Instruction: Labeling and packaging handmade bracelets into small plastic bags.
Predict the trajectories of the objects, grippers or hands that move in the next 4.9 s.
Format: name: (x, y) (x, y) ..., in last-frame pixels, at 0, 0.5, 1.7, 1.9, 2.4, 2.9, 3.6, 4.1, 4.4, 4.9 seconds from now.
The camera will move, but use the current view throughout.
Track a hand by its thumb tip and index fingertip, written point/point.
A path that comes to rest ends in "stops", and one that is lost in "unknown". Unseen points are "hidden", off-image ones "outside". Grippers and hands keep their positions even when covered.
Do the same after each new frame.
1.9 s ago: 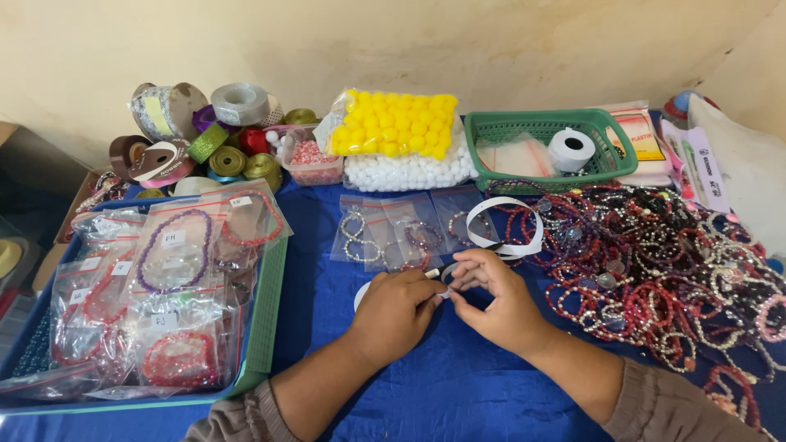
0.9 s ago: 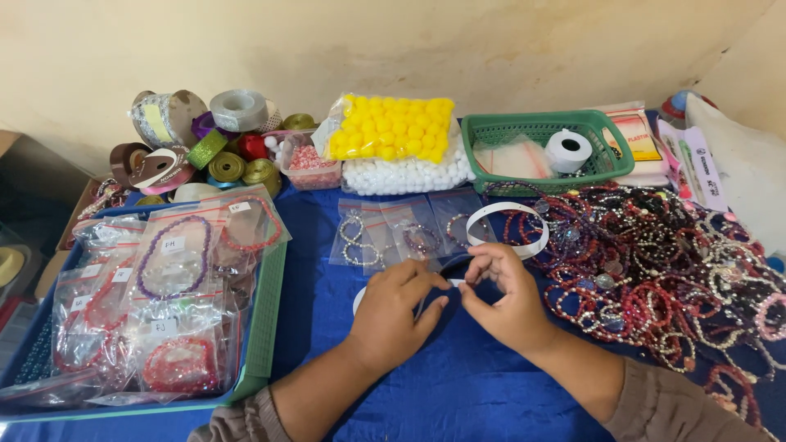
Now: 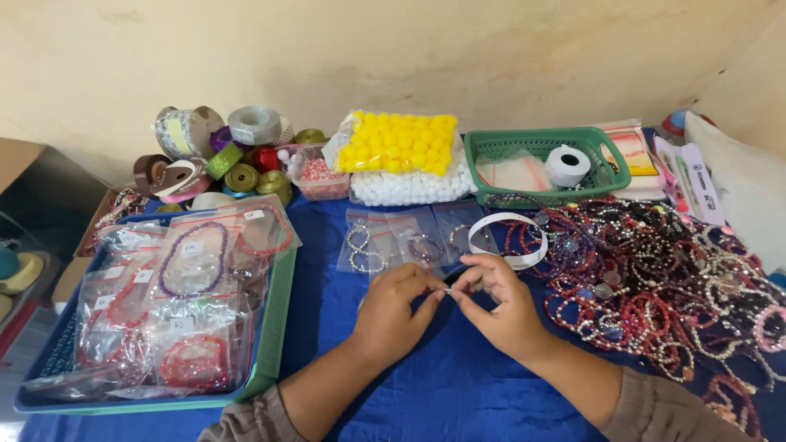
clear zip bag with dark beaded bracelet: (419, 242) (416, 244) (428, 237) (426, 236) (431, 291) (432, 300) stops
small white label sticker: (447, 291) (433, 224) (435, 219) (435, 219) (438, 272) (433, 287) (428, 285) (426, 284) (427, 284) (430, 290)
left hand: (441, 295)/(441, 290) (420, 249)/(395, 219) (406, 228)/(413, 220) (412, 226)/(419, 213) (417, 293)/(427, 260) (427, 300)/(431, 271) (425, 297)/(429, 277) (425, 298)/(424, 266) (426, 299)/(401, 248) (427, 298)/(414, 254)
right hand: (455, 298)/(463, 260) (446, 242)/(451, 202) (451, 224)/(459, 195) (453, 223)/(460, 193) (457, 273)/(459, 238) (450, 286)/(453, 257) (446, 288)/(451, 256) (440, 296)/(441, 268) (440, 296)/(441, 268) (444, 295)/(473, 239)

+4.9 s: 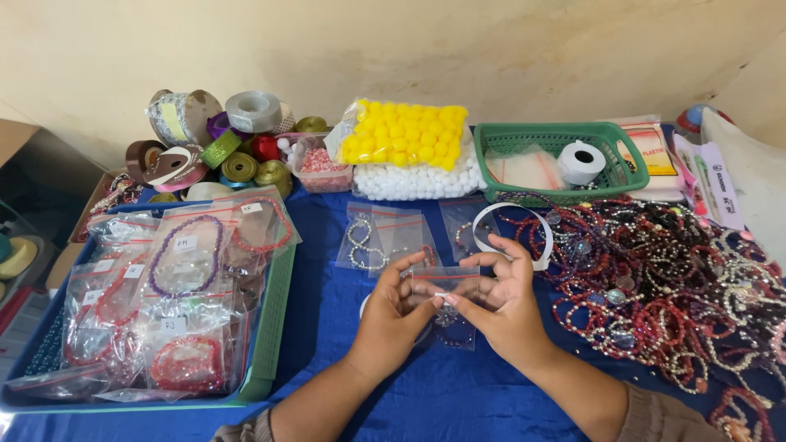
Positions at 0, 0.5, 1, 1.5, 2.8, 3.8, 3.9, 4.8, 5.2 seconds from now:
black marker with white cap: (499, 269) (499, 269) (499, 269) (499, 269) (499, 269) (499, 269) (495, 271) (464, 287) (462, 266)
clear zip bag with dark beaded bracelet: (445, 308) (445, 305) (447, 305) (436, 292) (148, 259) (104, 279) stops
small white label sticker: (445, 298) (445, 295) (446, 297) (436, 280) (145, 230) (106, 264) stops
left hand: (438, 302)/(424, 254) (437, 304)/(426, 259) (434, 298)/(429, 262) (419, 287)/(410, 254) (128, 243)/(118, 219) (208, 254)/(182, 222) (262, 271)/(242, 238) (439, 337)/(436, 328) (439, 327)/(437, 324)
right hand: (456, 300)/(489, 240) (455, 303)/(489, 239) (460, 297)/(492, 240) (461, 299)/(475, 264) (203, 252)/(191, 230) (312, 284)/(298, 264) (340, 283)/(330, 263) (485, 288)/(471, 272) (482, 275)/(478, 262)

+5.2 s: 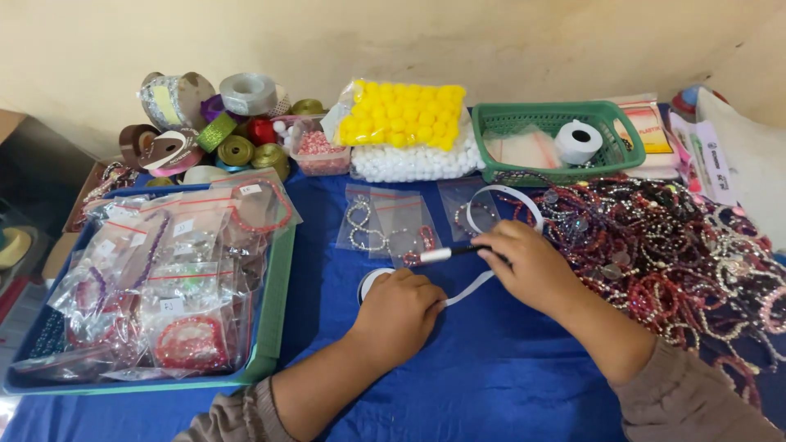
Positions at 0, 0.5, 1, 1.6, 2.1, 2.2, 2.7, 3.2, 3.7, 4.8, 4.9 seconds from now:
white label roll with trailing strip: (375, 285) (373, 284) (375, 285) (369, 294) (365, 301) stops
black marker with white cap: (461, 250) (497, 279) (497, 263) (499, 256) (492, 257) (497, 255) (514, 250) (509, 259) (510, 259) (525, 257) (515, 268)
right hand: (483, 256)/(478, 243) (464, 281)/(462, 265) (465, 282)/(469, 254) (473, 278)/(476, 249) (467, 276)/(467, 246) (475, 255)/(468, 239) (472, 264)/(473, 259) (473, 278)/(472, 280) (471, 276)/(472, 278) (479, 246)/(476, 234) (484, 242)/(478, 229)

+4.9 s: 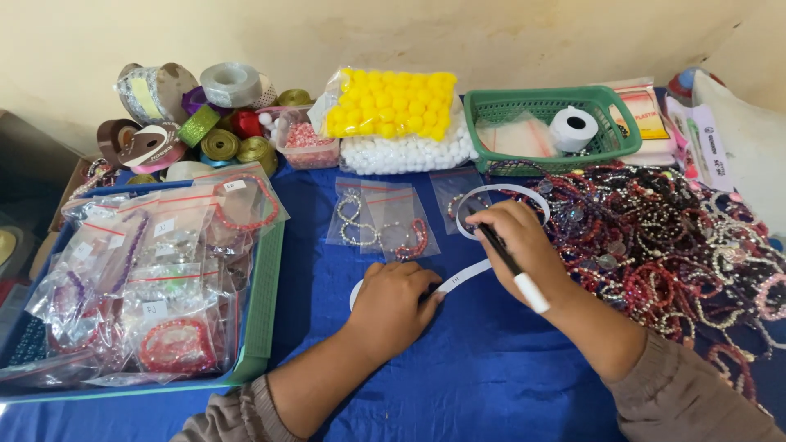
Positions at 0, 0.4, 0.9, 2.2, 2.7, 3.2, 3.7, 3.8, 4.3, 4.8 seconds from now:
white label roll with trailing strip: (357, 296) (354, 305) (344, 312) (349, 310) (353, 308) (353, 309) (344, 358) stops
black marker with white cap: (511, 264) (443, 234) (460, 311) stops
small white label sticker: (456, 281) (459, 282) (449, 280) (444, 282) (448, 279) (451, 275) (459, 262) (456, 264) (445, 266) (453, 263)
left hand: (441, 298)/(437, 288) (439, 299)/(437, 296) (440, 290)/(441, 285) (438, 288)/(442, 278) (436, 290)/(443, 275) (434, 292)/(443, 275) (434, 285)/(429, 257) (443, 290)/(443, 274) (439, 274)/(432, 269) (419, 257)/(417, 243)
right hand: (479, 234)/(473, 221) (485, 235)/(477, 221) (462, 278)/(462, 263) (443, 289)/(449, 259) (452, 280)/(455, 251) (453, 278)/(459, 247) (462, 266)/(471, 239) (461, 269)/(469, 243) (457, 287)/(464, 251) (460, 268)/(468, 237)

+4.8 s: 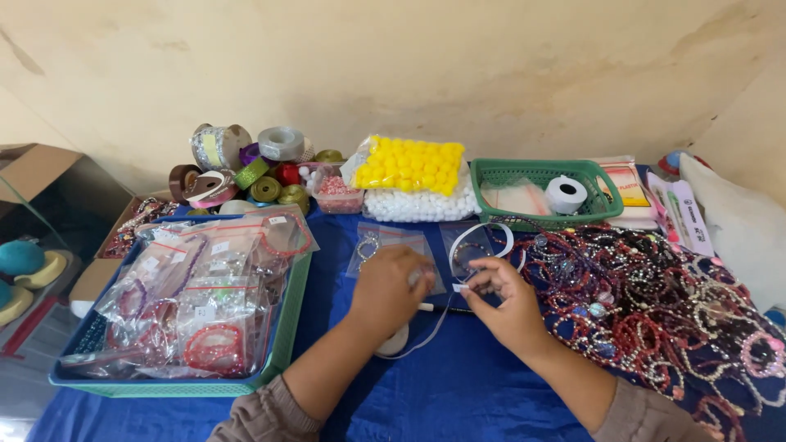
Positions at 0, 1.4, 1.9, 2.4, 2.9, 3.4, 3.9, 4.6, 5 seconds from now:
clear zip bag with red beaded bracelet: (415, 258) (435, 275) (441, 286) (442, 289) (445, 291) (447, 291) (448, 290) (431, 274) (418, 268)
small white label sticker: (458, 287) (453, 262) (447, 279) (444, 284) (446, 284) (446, 283) (445, 283) (428, 263) (413, 252)
left hand: (430, 277)/(429, 266) (426, 262)/(444, 262) (427, 272)/(446, 277) (429, 273)/(450, 275) (431, 275)/(452, 278) (433, 276)/(453, 276) (437, 279)/(456, 279) (413, 257)/(429, 253) (412, 280)/(395, 238)
right hand: (464, 293)/(471, 266) (464, 268)/(464, 262) (457, 280)/(455, 270) (453, 283)/(460, 262) (451, 285)/(461, 263) (450, 282)/(461, 262) (450, 281)/(462, 257) (450, 292)/(453, 278) (441, 284)/(442, 273)

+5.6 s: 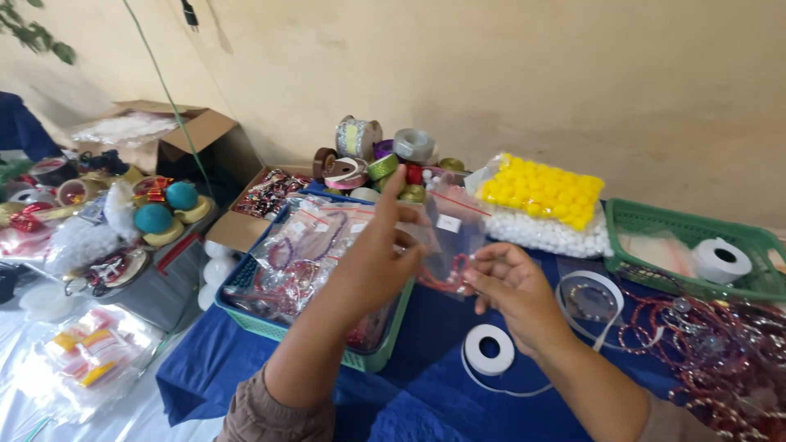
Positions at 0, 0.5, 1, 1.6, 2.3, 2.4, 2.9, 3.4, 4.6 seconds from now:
black marker with white cap: hidden hidden hidden hidden (570, 353) (570, 353) (588, 356) (579, 348) (610, 371)
clear zip bag with red beaded bracelet: (447, 242) (341, 225) (303, 256) (303, 271) (304, 289) stops
small white label sticker: (448, 223) (342, 204) hidden hidden (308, 288) stops
left hand: (425, 251)/(397, 168) (315, 223)/(297, 159) (294, 215)/(282, 186) (389, 214)/(385, 183) (555, 342)/(557, 321) (553, 344)/(551, 325) (550, 339)/(552, 334) (555, 369)/(545, 364) (566, 360)/(557, 355)
right hand: (474, 274)/(477, 257) (365, 255)/(379, 239) (361, 258)/(368, 246) (442, 273)/(449, 268) (590, 342)/(595, 337) (597, 352)/(601, 346) (595, 369)/(608, 359) (597, 370)/(590, 349) (577, 360)/(587, 352)

